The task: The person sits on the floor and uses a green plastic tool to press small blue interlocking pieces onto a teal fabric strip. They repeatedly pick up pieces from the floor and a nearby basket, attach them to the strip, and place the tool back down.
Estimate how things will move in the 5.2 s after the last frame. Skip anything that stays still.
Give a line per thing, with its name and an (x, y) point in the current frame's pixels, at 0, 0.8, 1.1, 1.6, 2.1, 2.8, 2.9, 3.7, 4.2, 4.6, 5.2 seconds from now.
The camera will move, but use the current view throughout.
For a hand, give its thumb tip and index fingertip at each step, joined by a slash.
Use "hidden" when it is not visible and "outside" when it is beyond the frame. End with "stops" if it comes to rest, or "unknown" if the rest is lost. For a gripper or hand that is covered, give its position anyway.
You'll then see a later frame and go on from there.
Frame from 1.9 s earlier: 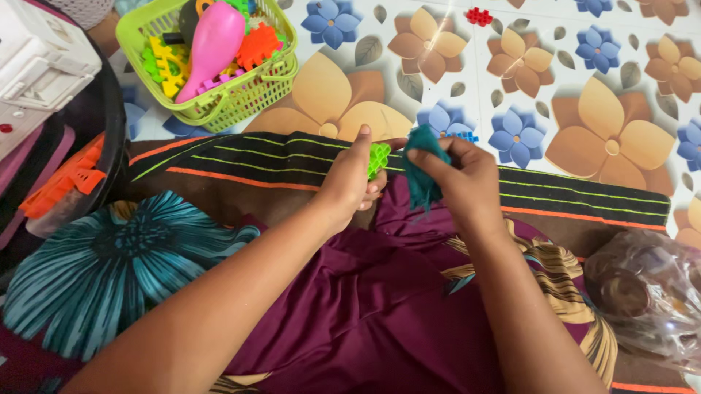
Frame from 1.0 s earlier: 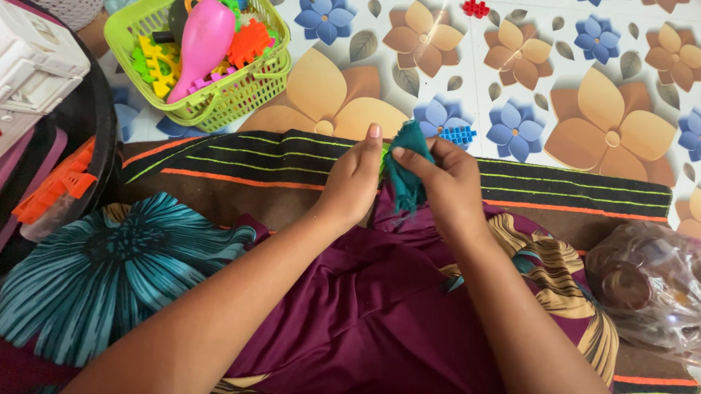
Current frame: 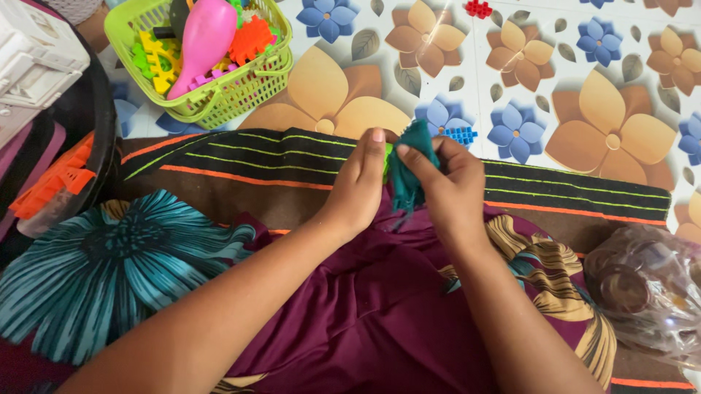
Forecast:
lime green interlocking piece: (388, 159) (397, 155) (367, 131) (368, 154) (374, 150) (372, 148) (371, 148) (363, 161) (363, 165) stops
teal fabric strip: (410, 166) (431, 150) (390, 189) (395, 173) (387, 187) (387, 185) (386, 185) (398, 162) (393, 168) (394, 169) (364, 166)
left hand: (374, 136)/(394, 144) (386, 142)/(391, 149) (353, 97)/(366, 108) (346, 105)/(378, 139) (345, 121)/(371, 156) (347, 126)/(367, 153) (344, 127)/(366, 156) (338, 123)/(361, 158) (340, 123)/(363, 160) (337, 125)/(365, 159) (340, 129)/(364, 146)
right hand: (405, 149)/(409, 161) (426, 133)/(426, 140) (375, 183)/(380, 185) (389, 167)/(395, 151) (377, 181)/(381, 166) (378, 176)/(381, 163) (375, 176)/(380, 163) (390, 153)/(394, 150) (389, 158)/(395, 151) (395, 159)/(404, 152) (366, 197)/(362, 160)

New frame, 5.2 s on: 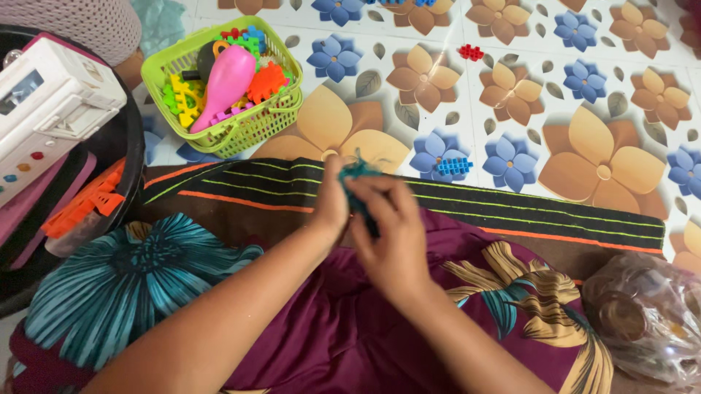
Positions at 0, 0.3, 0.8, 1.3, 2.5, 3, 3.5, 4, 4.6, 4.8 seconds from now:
lime green interlocking piece: (358, 191) (358, 191) (357, 199) hidden hidden (389, 177) (395, 168) (390, 172) (393, 164) (396, 165)
teal fabric strip: (359, 190) (392, 180) (374, 185) (376, 209) (379, 173) (406, 178) (450, 156) (406, 178) (425, 172) (428, 169)
left hand: (339, 156)/(361, 172) (339, 157)/(364, 187) (342, 164)/(361, 182) (343, 157)/(360, 172) (376, 178)/(388, 173) (381, 184)/(390, 172) (379, 169)/(385, 159) (381, 174)/(386, 162) (385, 172)/(386, 152) (385, 175)/(387, 150)
right hand: (362, 219)/(357, 185) (393, 186)/(392, 156) (381, 209)/(372, 181) (374, 202)/(372, 181) (395, 206)/(376, 152) (407, 192)/(410, 173) (436, 167)/(441, 150) (397, 180)/(399, 142) (408, 168)/(415, 159) (425, 154)/(420, 149)

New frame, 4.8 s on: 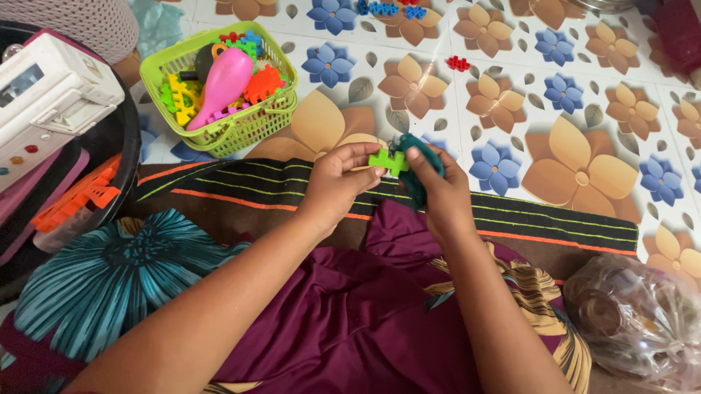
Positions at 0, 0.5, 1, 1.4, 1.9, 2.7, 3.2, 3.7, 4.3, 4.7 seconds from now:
lime green interlocking piece: (388, 162) (374, 152) (380, 156) (373, 162) (367, 160) stops
teal fabric strip: (418, 166) (396, 171) (399, 179) (409, 177) (405, 180) stops
right hand: (416, 152)/(411, 147) (417, 155)/(406, 134) (405, 159)/(402, 147) (419, 155)/(413, 145) (412, 157)/(405, 146) stops

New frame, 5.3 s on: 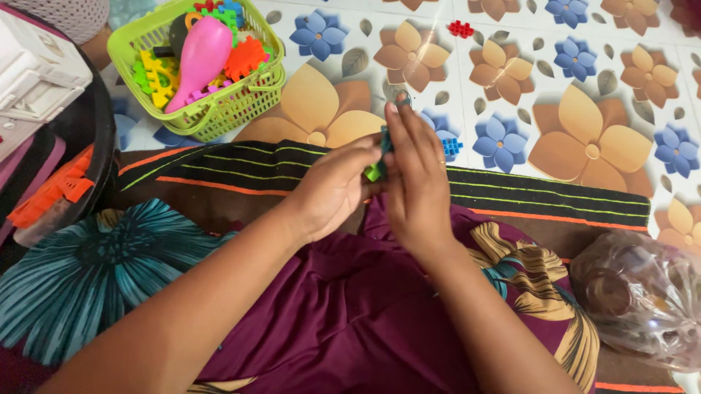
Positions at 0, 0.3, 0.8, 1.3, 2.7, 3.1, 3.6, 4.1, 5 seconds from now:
lime green interlocking piece: (372, 172) (401, 168) (369, 167) (377, 174) (246, 187) (246, 187) (280, 171) (315, 154) hidden
teal fabric strip: (387, 142) (446, 145) (388, 170) (396, 178) hidden hidden (435, 201) (398, 183) (391, 187)
blue interlocking piece: (450, 147) (450, 147) (450, 147) (450, 147) (450, 147) (414, 137) (423, 160) (420, 153) hidden
left hand: (373, 150)/(399, 129) (401, 191)/(413, 143) (378, 173)/(375, 150) (376, 179)/(383, 162) (339, 154)/(347, 91) (352, 144)/(349, 115) (278, 169)/(263, 143) (307, 159)/(307, 145) (213, 58)/(150, 24)
right hand: (397, 164)/(394, 112) (442, 128)/(463, 95) (387, 158)/(383, 126) (400, 154)/(394, 144) (437, 186)/(439, 146) (428, 177)/(423, 160) (425, 177)/(425, 158) (382, 156)/(386, 141) (386, 132)/(369, 132)

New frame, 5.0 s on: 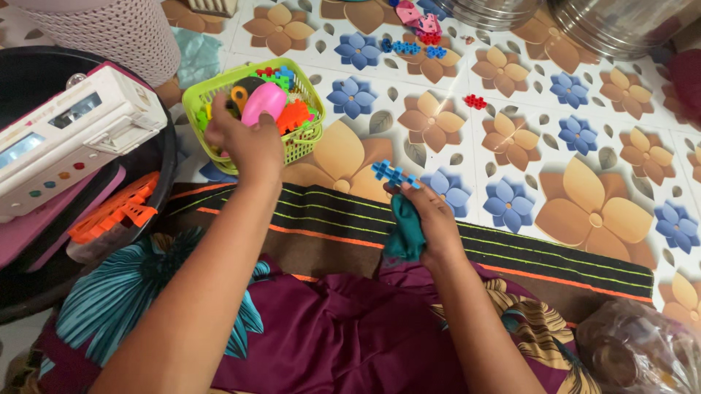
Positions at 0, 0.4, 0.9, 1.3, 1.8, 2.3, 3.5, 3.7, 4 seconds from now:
teal fabric strip: (405, 229) (409, 234) (415, 188) (378, 189) (383, 186) (383, 178) (396, 224) (396, 227) (404, 223)
blue interlocking piece: (395, 175) (383, 178) (368, 175) (365, 187) (370, 188) (364, 181) (370, 197) stops
left hand: (264, 111)/(220, 83) (388, 169)/(394, 176) (384, 182)/(395, 178) (375, 203)/(372, 163) (379, 201)/(378, 158) (379, 193)/(376, 151) (369, 164)/(373, 204) (371, 165)/(374, 204) (369, 160)/(376, 197)
right hand: (404, 181)/(388, 179) (406, 180)/(398, 189) (433, 185)/(445, 173) (379, 196)/(379, 183) (388, 197)/(381, 180) (397, 201)/(381, 178) (382, 213)/(390, 202) (381, 216)/(388, 206) (395, 198)/(394, 194)

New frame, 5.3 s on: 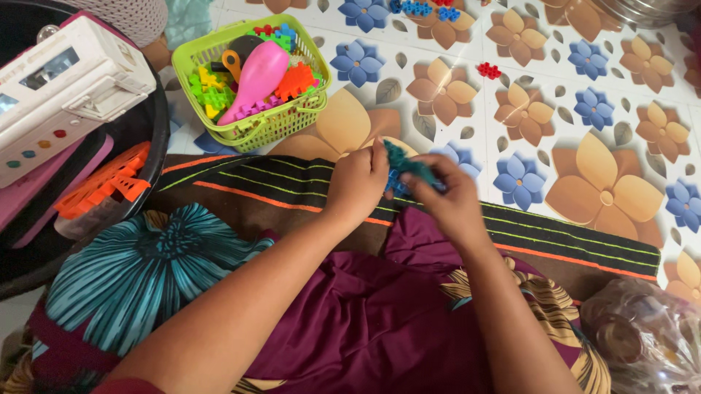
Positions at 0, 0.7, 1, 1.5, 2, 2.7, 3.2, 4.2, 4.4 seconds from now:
teal fabric strip: (412, 171) (401, 190) (393, 185) (423, 169) (401, 180) (401, 184) (409, 180) stops
blue interlocking piece: (395, 184) (386, 197) (386, 185) (388, 166) (379, 172) (384, 174) (386, 174) (391, 173) (388, 166)
left hand: (382, 140)/(384, 173) (376, 156)/(374, 184) (376, 143)/(374, 179) (359, 130)/(376, 156) (364, 132)/(378, 164) (370, 132)/(380, 167) (394, 142)/(393, 168) (386, 129)/(390, 171) (381, 120)/(382, 167)
right hand: (406, 182)/(410, 162) (386, 215)/(393, 186) (390, 212)/(389, 198) (449, 163)/(429, 160) (403, 183)/(407, 163) (417, 170)/(394, 179) (392, 181)/(405, 182) (399, 182)/(405, 183) (401, 183)/(397, 166)

